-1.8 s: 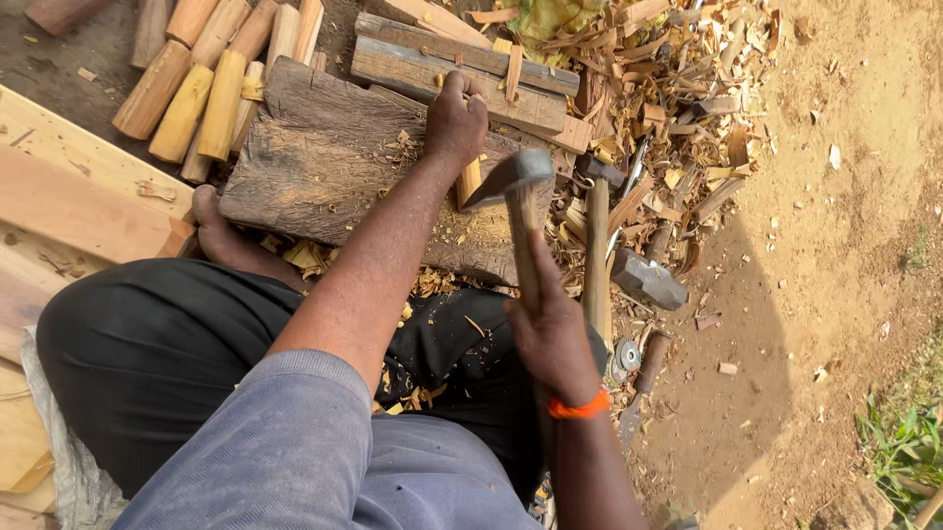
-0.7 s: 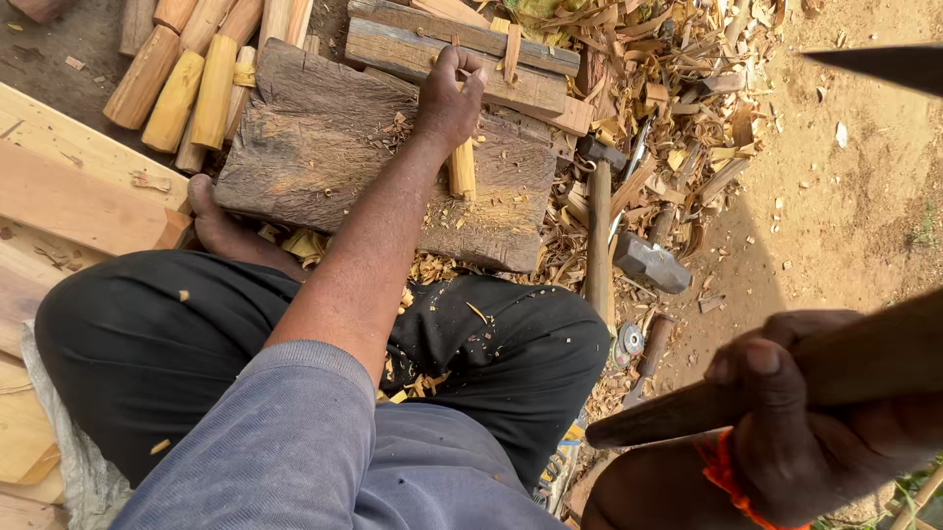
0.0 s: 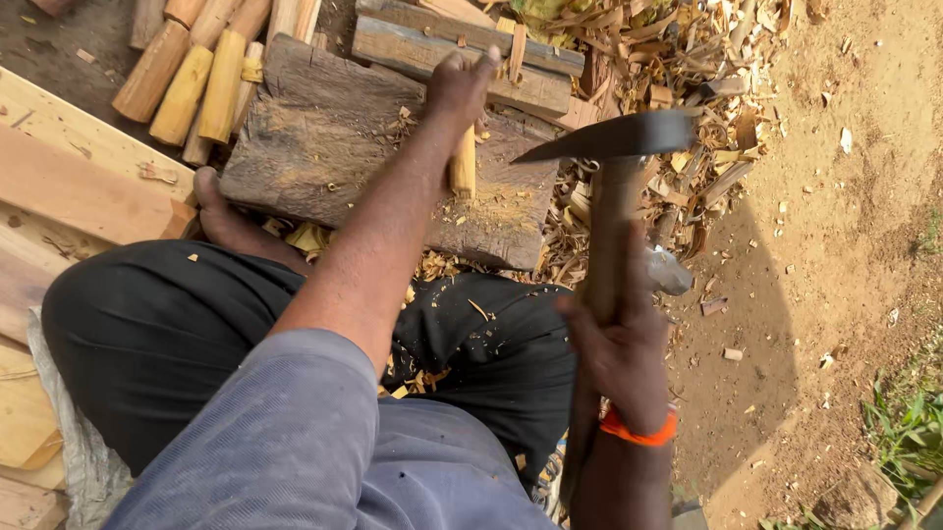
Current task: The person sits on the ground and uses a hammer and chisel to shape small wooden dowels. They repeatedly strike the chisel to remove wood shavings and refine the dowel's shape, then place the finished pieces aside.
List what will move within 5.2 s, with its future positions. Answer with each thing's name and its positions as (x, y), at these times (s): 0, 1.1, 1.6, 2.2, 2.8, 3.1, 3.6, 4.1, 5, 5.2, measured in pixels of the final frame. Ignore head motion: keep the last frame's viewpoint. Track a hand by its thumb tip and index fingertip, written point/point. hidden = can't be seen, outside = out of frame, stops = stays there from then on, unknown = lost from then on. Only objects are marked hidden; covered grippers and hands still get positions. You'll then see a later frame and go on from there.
adze hammer with wooden handle: (604, 280) (550, 290) (565, 284) (830, 383) (580, 276) (856, 424) (706, 307) (544, 280) (628, 285) (672, 297)
yellow wooden dowel: (463, 150) (477, 161) (476, 162) (477, 164) (472, 166) (474, 174) (481, 161) stops
left hand: (497, 50)/(474, 67) (486, 83)/(493, 84) (485, 88)/(492, 87) (504, 89)/(496, 86) (502, 101)/(501, 93) (500, 101)/(497, 90) (492, 97)/(491, 87) (504, 94)/(492, 83) (495, 95)/(492, 80) (495, 93)/(492, 80)
right hand: (564, 306)/(636, 228) (522, 299)/(569, 215) (535, 312)/(580, 239) (651, 336)/(782, 285) (558, 303)/(606, 231) (791, 372)/(806, 384) (648, 340)/(768, 300) (525, 303)/(567, 232) (596, 326)/(675, 263) (611, 312)/(732, 252)

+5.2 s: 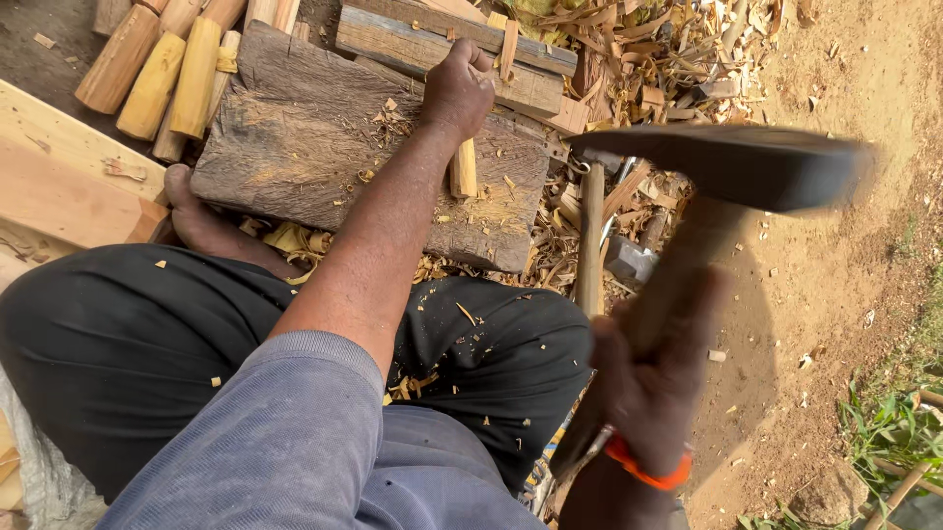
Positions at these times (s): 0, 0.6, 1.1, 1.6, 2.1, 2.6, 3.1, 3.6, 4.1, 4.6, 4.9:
adze hammer with wooden handle: (663, 302) (570, 278) (672, 294) (663, 292) (541, 288) (534, 284) (761, 308) (685, 298) (567, 285) (554, 276) (736, 324)
left hand: (486, 81)/(483, 67) (489, 83)/(485, 70) (506, 75)/(490, 72) (498, 79)/(488, 75) (494, 82)/(489, 79) (504, 88)/(495, 81) (492, 78)/(486, 69) (488, 78)/(489, 70) (489, 79)/(490, 67) (491, 73)/(491, 73) (500, 85)/(492, 70)
right hand: (601, 314)/(726, 258) (533, 299)/(580, 227) (611, 340)/(736, 280) (603, 339)/(715, 277) (526, 323)/(557, 257) (518, 314)/(551, 240) (653, 357)/(806, 325) (620, 345)/(739, 294) (539, 329)/(588, 260) (523, 301)/(570, 230) (643, 355)/(780, 311)

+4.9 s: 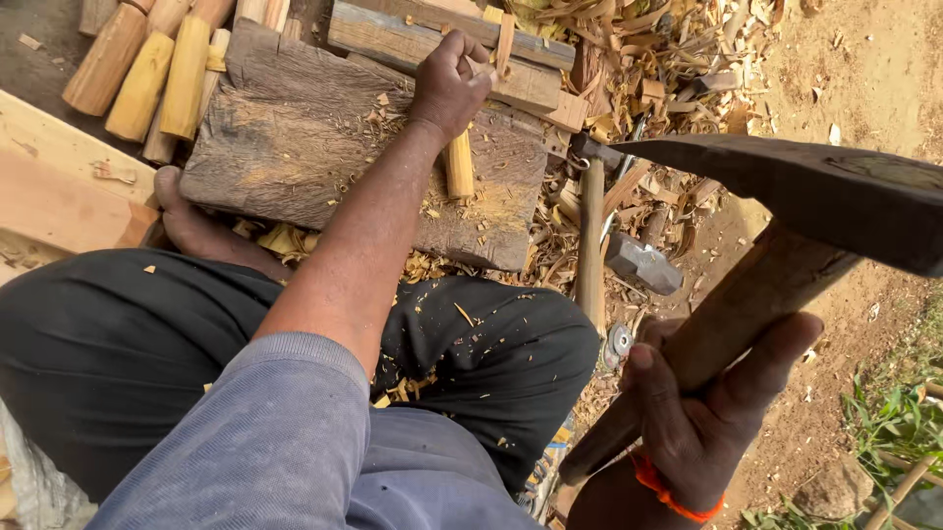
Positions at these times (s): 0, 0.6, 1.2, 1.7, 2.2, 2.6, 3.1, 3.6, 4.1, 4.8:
adze hammer with wooden handle: (729, 317) (565, 279) (528, 273) (564, 279) (536, 273) (643, 302) (551, 278) (544, 276) (541, 268) (643, 295)
yellow wooden dowel: (458, 153) (460, 150) (454, 149) (456, 147) (455, 149) (472, 159) (469, 146) (477, 150) stops
left hand: (491, 75)/(484, 59) (494, 65)/(478, 59) (475, 105)/(472, 86) (486, 91)/(486, 78) (482, 94)/(484, 82) (477, 95)/(473, 61) (469, 103)/(479, 103) (479, 98)/(482, 108) (486, 102)/(466, 113) (483, 98)/(465, 110)
right hand: (635, 349)/(775, 302) (537, 309)/(590, 238) (510, 294)/(549, 219) (522, 299)/(579, 221) (521, 299)/(560, 221) (580, 333)/(687, 279) (527, 292)/(574, 218) (519, 292)/(566, 214) (522, 289)/(558, 215) (601, 332)/(690, 277)

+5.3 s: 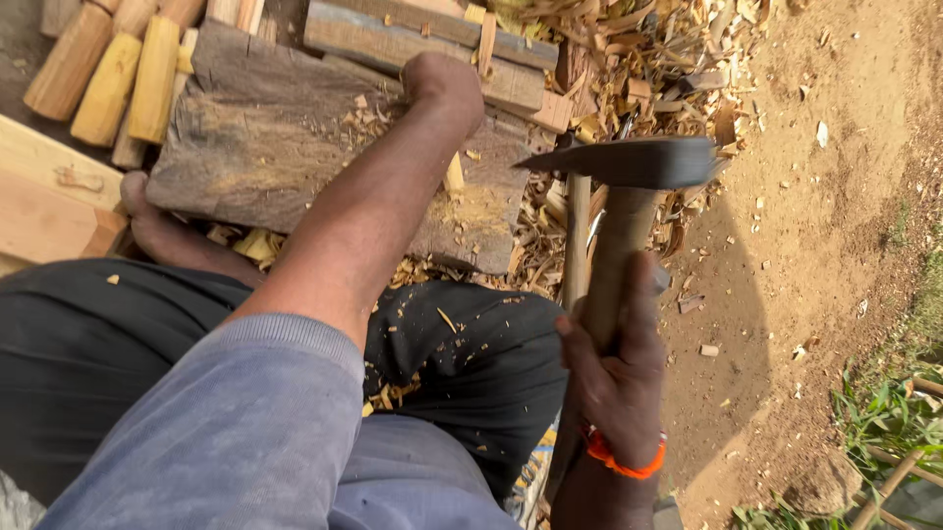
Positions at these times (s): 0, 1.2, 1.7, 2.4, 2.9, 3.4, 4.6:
adze hammer with wooden handle: (607, 294) (557, 284) (561, 290) (563, 310) outside (630, 362) (512, 444)
yellow wooden dowel: (452, 165) (448, 157) (448, 155) (428, 142) (471, 170) (480, 178) (224, 312)
left hand: (444, 120)/(422, 115) (442, 98)/(433, 110) (443, 105)/(441, 100) (430, 210)/(453, 149) (487, 202)/(474, 158) (484, 203)/(479, 157) (203, 304)/(197, 281)
right hand: (569, 329)/(644, 261) (527, 306)/(582, 236) (522, 312)/(572, 243) (537, 302)/(551, 243) (881, 459)/(920, 460) (578, 314)/(657, 223) (553, 364)/(571, 348)

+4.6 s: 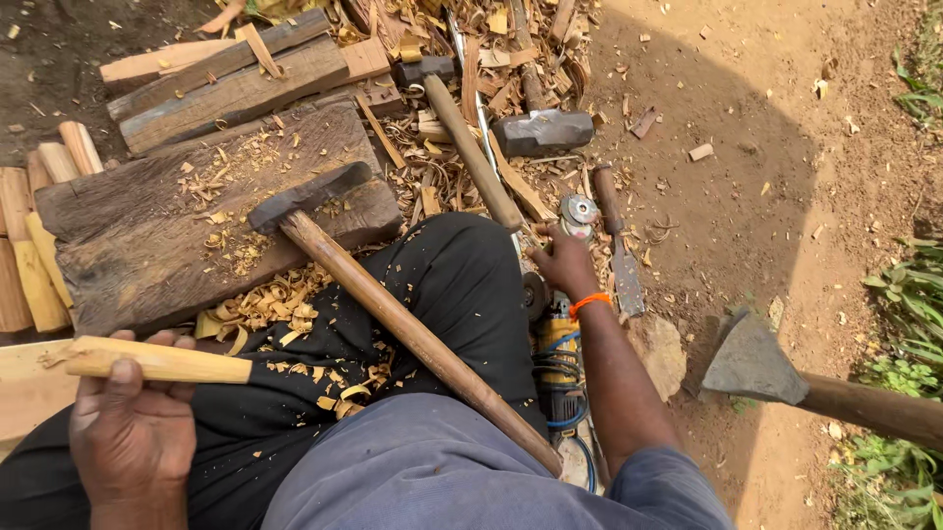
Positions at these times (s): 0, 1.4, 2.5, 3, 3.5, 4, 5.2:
yellow wooden dowel: (155, 362) outside outside outside (429, 468) (442, 449) (157, 446)
long shiny metal pipe: (483, 125) (479, 126) (425, 96) (413, 115) (400, 113) (415, 111) (395, 65)
right hand: (529, 253)/(540, 230) (484, 388)/(548, 322) (402, 355)/(401, 339) (399, 352)/(405, 307) (396, 368)/(419, 329) (423, 335)/(464, 316) (370, 227)/(378, 130)

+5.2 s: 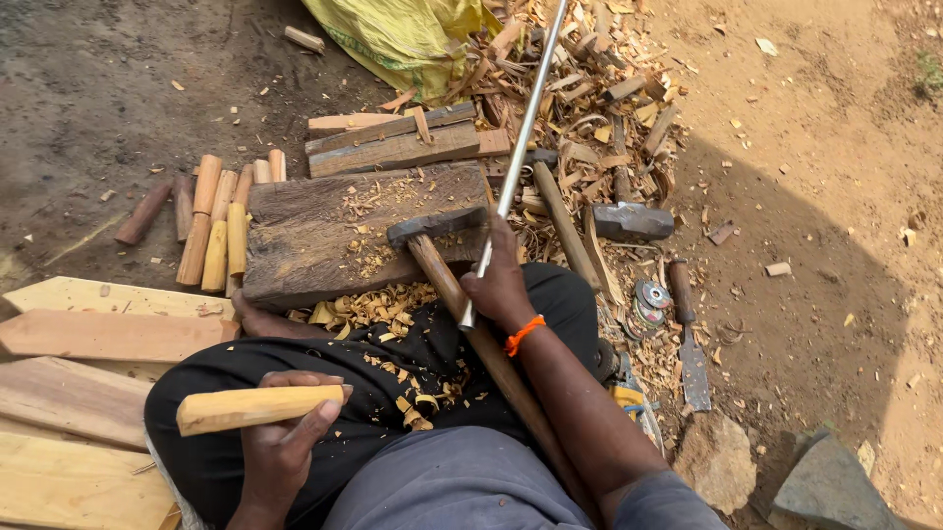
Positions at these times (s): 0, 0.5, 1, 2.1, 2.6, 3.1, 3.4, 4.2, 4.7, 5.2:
adze hammer with wooden handle: (479, 339) (479, 339) (479, 339) (469, 309) (485, 290) (467, 301) (484, 320) (482, 287) (479, 292) (491, 298)
yellow wooden dowel: (262, 406) (271, 389) (126, 211) (159, 258) stops
long shiny metal pipe: (519, 155) (576, 192) (549, 141) (583, 161) stops
weathered wooden plank: (390, 130) (390, 130) (390, 130) (390, 130) (390, 130) (390, 130) (390, 130) (395, 134) (390, 161) (293, 179)
left hand: (332, 405)/(317, 384) (296, 396)/(288, 371) (145, 246)/(115, 224) (231, 385)/(176, 359) outside/(296, 464) outside/(254, 524) (342, 225)/(307, 189) (413, 145)/(380, 122) (403, 177)/(386, 138) (283, 151)/(306, 159)
right hand: (466, 276)/(494, 199) (594, 329)/(600, 280) (560, 283)/(572, 252) (463, 330)/(452, 263) (461, 289)/(454, 229) (441, 289)/(448, 252) (442, 281)/(439, 222) (457, 266)/(455, 219) stops

